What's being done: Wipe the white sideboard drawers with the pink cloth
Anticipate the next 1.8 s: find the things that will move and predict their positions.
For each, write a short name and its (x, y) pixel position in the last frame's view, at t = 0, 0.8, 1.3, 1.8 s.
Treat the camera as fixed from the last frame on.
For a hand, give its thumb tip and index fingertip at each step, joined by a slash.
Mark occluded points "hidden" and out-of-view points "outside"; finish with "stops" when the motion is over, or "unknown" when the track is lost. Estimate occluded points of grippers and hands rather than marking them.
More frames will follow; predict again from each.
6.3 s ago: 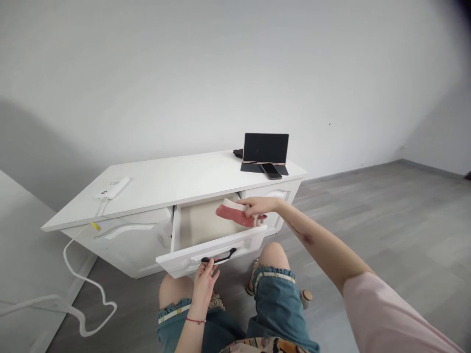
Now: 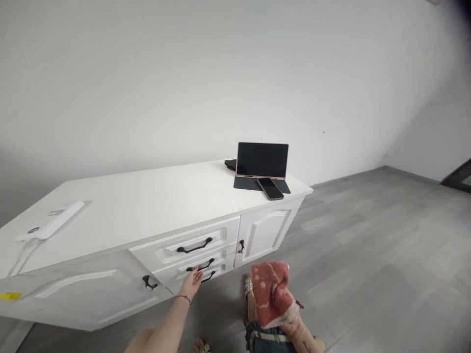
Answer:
pink patterned cloth: (271, 291) (280, 294) (260, 288) (241, 283)
white drawer with black handle: (197, 265) (200, 280) (203, 299) (204, 316)
left hand: (199, 268)/(196, 266) (203, 291)/(199, 293) (205, 314)/(201, 319) (209, 336)/(204, 339)
right hand: (274, 286)/(267, 278) (285, 288)/(273, 288) unknown

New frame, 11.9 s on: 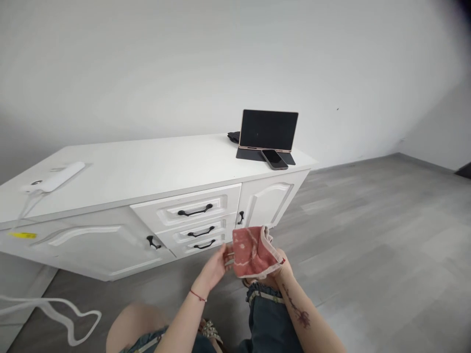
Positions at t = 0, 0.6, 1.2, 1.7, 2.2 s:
pink patterned cloth: (254, 253) (213, 302) (215, 318) (201, 299) (200, 303)
left hand: (226, 242)/(234, 248) (204, 294)/(200, 279) (201, 295)/(218, 285) (172, 310)/(194, 300) (198, 299)/(193, 285)

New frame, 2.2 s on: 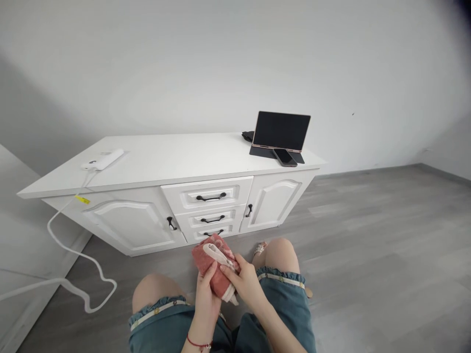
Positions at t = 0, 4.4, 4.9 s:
pink patterned cloth: (216, 264) hidden (200, 201)
white drawer with black handle: (209, 195) (209, 235) (209, 235)
left hand: (214, 261)/(210, 251) (214, 244)/(212, 247) unknown

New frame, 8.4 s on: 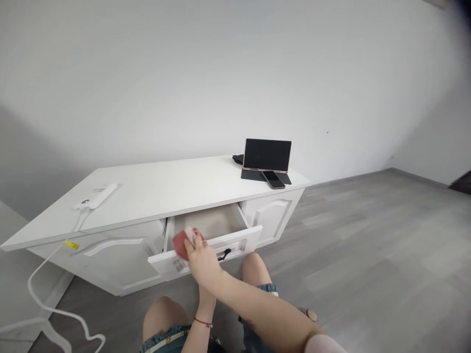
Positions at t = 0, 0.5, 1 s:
pink patterned cloth: (185, 242) (153, 256) (180, 263)
right hand: (191, 255)/(185, 240) (159, 270)/(149, 264) (185, 273)/(184, 269)

